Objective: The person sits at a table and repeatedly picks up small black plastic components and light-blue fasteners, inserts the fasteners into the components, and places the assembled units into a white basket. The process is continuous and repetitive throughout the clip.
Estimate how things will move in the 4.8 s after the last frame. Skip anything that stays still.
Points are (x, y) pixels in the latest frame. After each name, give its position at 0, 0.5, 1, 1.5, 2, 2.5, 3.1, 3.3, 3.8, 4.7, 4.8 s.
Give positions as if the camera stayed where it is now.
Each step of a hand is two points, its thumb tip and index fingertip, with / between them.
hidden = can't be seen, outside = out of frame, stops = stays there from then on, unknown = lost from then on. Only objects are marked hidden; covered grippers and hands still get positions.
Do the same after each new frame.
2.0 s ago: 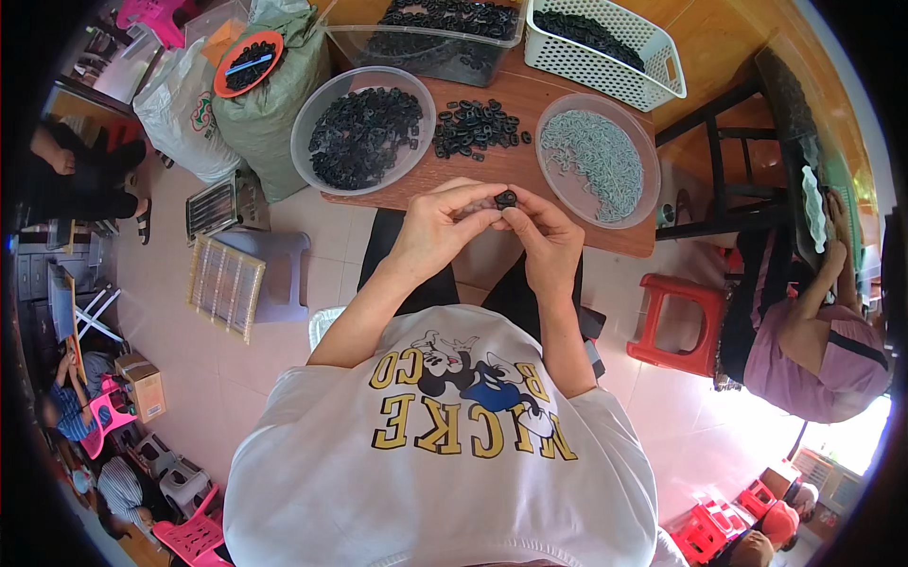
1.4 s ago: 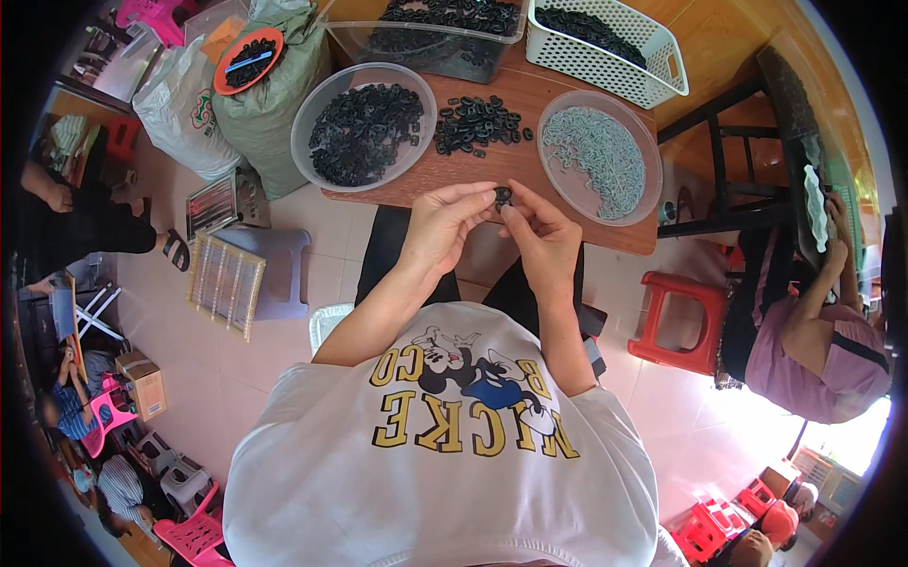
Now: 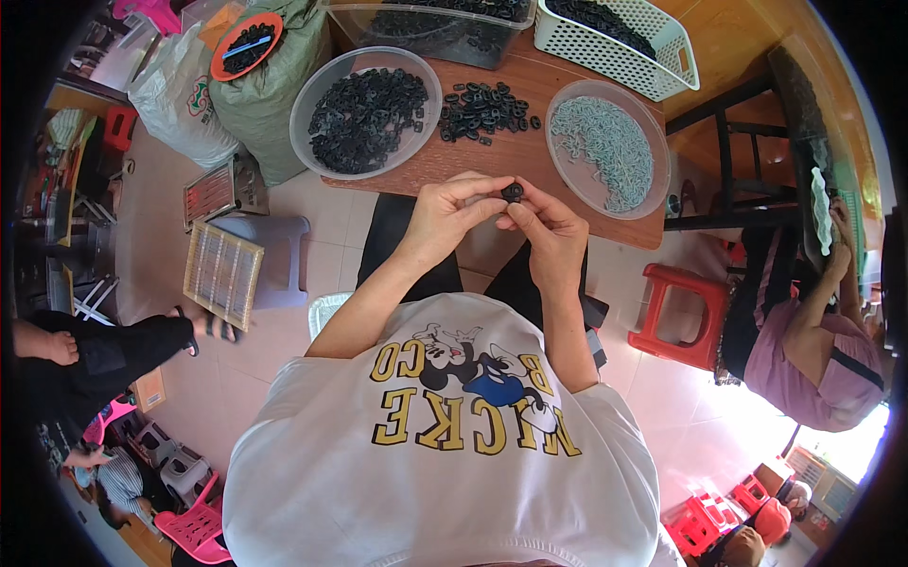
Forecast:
small black plastic insert: hidden hidden hidden hidden hidden hidden hidden (585, 214) (553, 205) (542, 213) (537, 210)
tiny light-blue fastener: hidden hidden hidden hidden hidden hidden hidden (563, 204) (545, 199) (532, 215) (530, 217)
left hand: (498, 207)/(508, 181) (503, 204)/(513, 183) (506, 197)/(512, 178) (617, 10)/outside (527, 91)/(529, 67) (590, 176)/(591, 171) (585, 176)/(590, 172) (553, 198)/(559, 195) (533, 195)/(537, 178) (529, 210)/(532, 192) (523, 206)/(526, 191)
right hand: (513, 208)/(516, 181) (520, 206)/(523, 183) (516, 205)/(518, 186) (504, 188)/(500, 177) (483, 148)/(488, 140) (521, 243)/(524, 229) (600, 232)/(598, 219) (590, 219)/(584, 205) (557, 214)/(555, 199) (545, 219)/(542, 212) (540, 216)/(537, 210)

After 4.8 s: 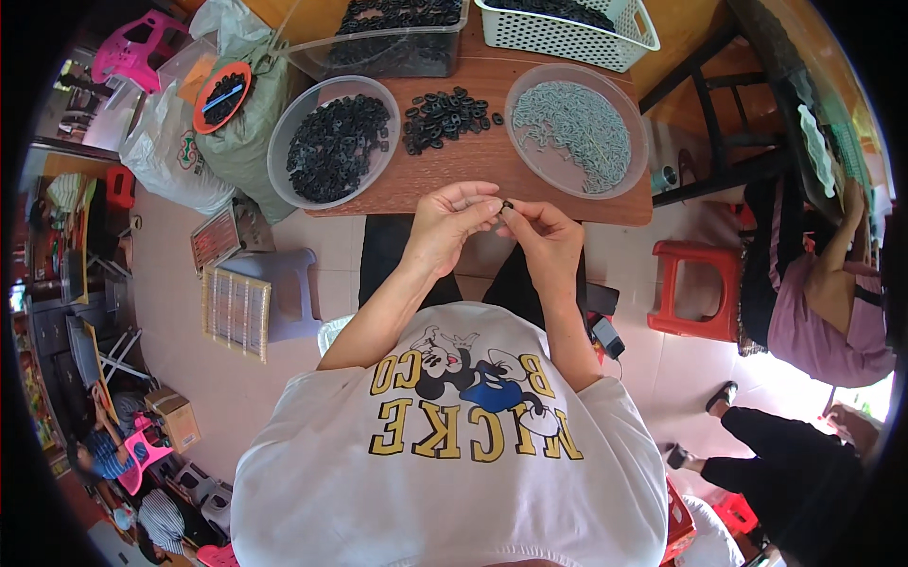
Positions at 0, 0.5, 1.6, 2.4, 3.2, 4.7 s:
small black plastic insert: (506, 206) (501, 211) (523, 197) (491, 194) (488, 204) hidden
black oval plastic buckle: hidden hidden hidden (472, 181) (489, 195) (497, 207)
tiny light-blue fastener: (501, 214) (495, 219) (516, 196) (484, 199) hidden hidden
left hand: (492, 205)/(494, 189) (489, 209)/(489, 189) (467, 168)/(478, 152) (463, 190)/(468, 173) (474, 203)/(481, 188) (487, 219)/(494, 201)
right hand: (510, 212)/(507, 206) (503, 217)/(501, 211) (527, 204)/(526, 193) (494, 198)/(492, 190) (492, 207)/(491, 182) (499, 218)/(499, 200)

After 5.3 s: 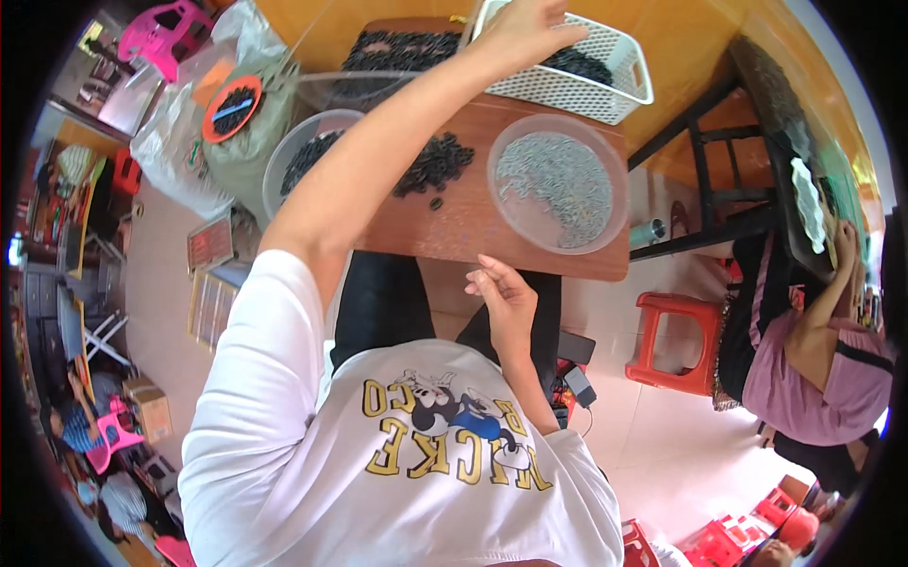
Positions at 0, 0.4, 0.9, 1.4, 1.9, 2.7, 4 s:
small black plastic insert: hidden hidden hidden (459, 244) (486, 264) (511, 270) (549, 265)
left hand: (584, 46)/(574, 23) (427, 170)/(431, 158) (398, 261)/(405, 253) (449, 244)/(461, 258) (473, 267)/(478, 265) (504, 273)/(507, 267) (533, 195)/(536, 192)
right hand: (482, 275)/(483, 258) (453, 237)/(451, 225) (453, 192)/(458, 181) (468, 249)/(462, 240) (494, 270)/(491, 256) (515, 278)/(515, 272) (549, 273)/(551, 263)

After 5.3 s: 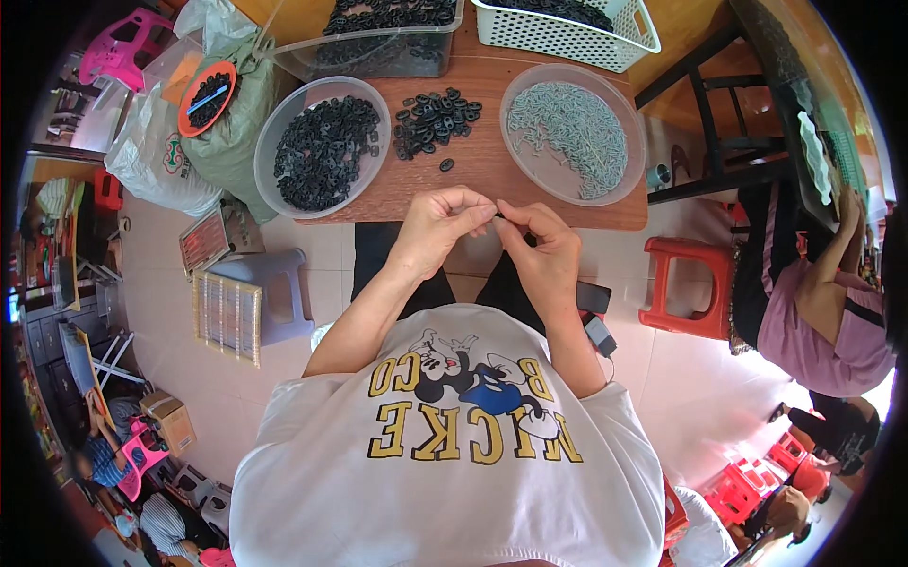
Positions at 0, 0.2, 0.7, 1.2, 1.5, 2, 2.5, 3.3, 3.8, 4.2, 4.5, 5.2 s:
small black plastic insert: (498, 213) (491, 214) (493, 207) (488, 197) (486, 203) hidden hidden hidden hidden hidden hidden hidden
black oval plastic buckle: (445, 164) (445, 164) (449, 162) (469, 184) (475, 194) (481, 213) (489, 214) (521, 238) hidden hidden hidden hidden
left hand: (488, 210)/(492, 208) (481, 213)/(486, 213) (449, 167)/(443, 154) (457, 184)/(464, 177) (464, 196)/(470, 187) (472, 228)/(477, 204) (476, 229)/(485, 202) (499, 232)/(504, 225) outside (436, 146)/(436, 136) (431, 182)/(431, 171) (434, 172)/(436, 165)
right hand: (502, 222)/(504, 205) (496, 225)/(496, 211) (494, 217)/(495, 202) (491, 207)/(493, 198) (491, 210)/(491, 203) (486, 230)/(489, 194) (493, 226)/(493, 202) (515, 253)/(519, 226) (509, 271)/(505, 259) (479, 280)/(474, 277) (476, 159)/(477, 148) (463, 160)/(467, 156)

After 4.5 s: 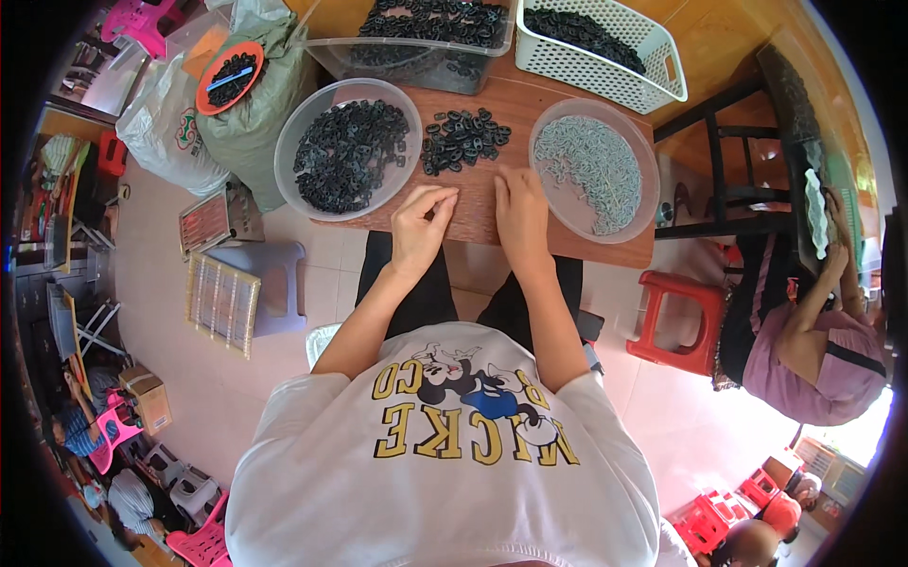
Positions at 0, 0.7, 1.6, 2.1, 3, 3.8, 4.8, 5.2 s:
small black plastic insert: hidden (478, 175) (527, 260) (531, 280) (545, 235) (525, 234) (528, 242) (529, 243)
left hand: (451, 200)/(452, 189) (455, 191)/(458, 184) (534, 186)/(536, 178) (569, 177)/(569, 172) (513, 213)/(522, 203) (507, 230)/(513, 211) (513, 236)/(519, 215) (514, 240)/(518, 219)
right hand: (498, 183)/(499, 173) (484, 182)/(488, 179) (528, 263)/(526, 260) (533, 280)/(531, 277) (549, 245)/(548, 229) (527, 244)/(529, 230) (532, 251)/(534, 237) (532, 254)/(534, 240)

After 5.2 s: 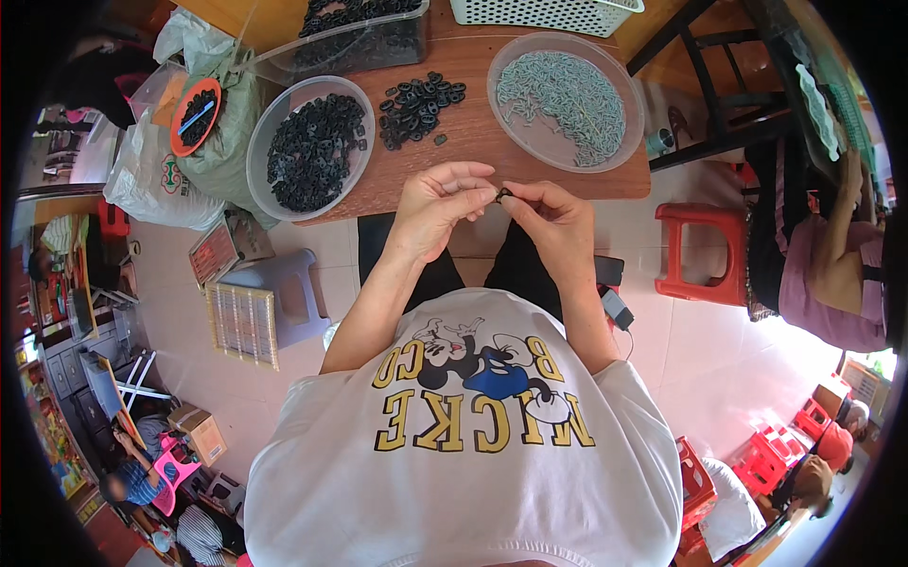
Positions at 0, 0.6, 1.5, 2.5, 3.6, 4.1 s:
small black plastic insert: (504, 193) (485, 201) (478, 206) (480, 162) (474, 179) (476, 181)
black oval plastic buckle: (440, 139) (440, 139) (440, 139) (460, 143) (473, 157) (475, 163)
tiny light-blue fastener: (498, 197) (481, 205) (475, 211) (484, 156) (478, 172) (477, 175)
left hand: (486, 192)/(488, 170) (473, 200)/(473, 176) (465, 206)/(460, 178) (443, 149)/(448, 135) (462, 166)/(463, 154) (457, 167)/(464, 160)
right hand: (509, 203)/(509, 188) (492, 210)/(496, 197) (483, 212)/(484, 207) (489, 165)/(486, 153) (482, 180)/(484, 175) (484, 181)/(484, 175)

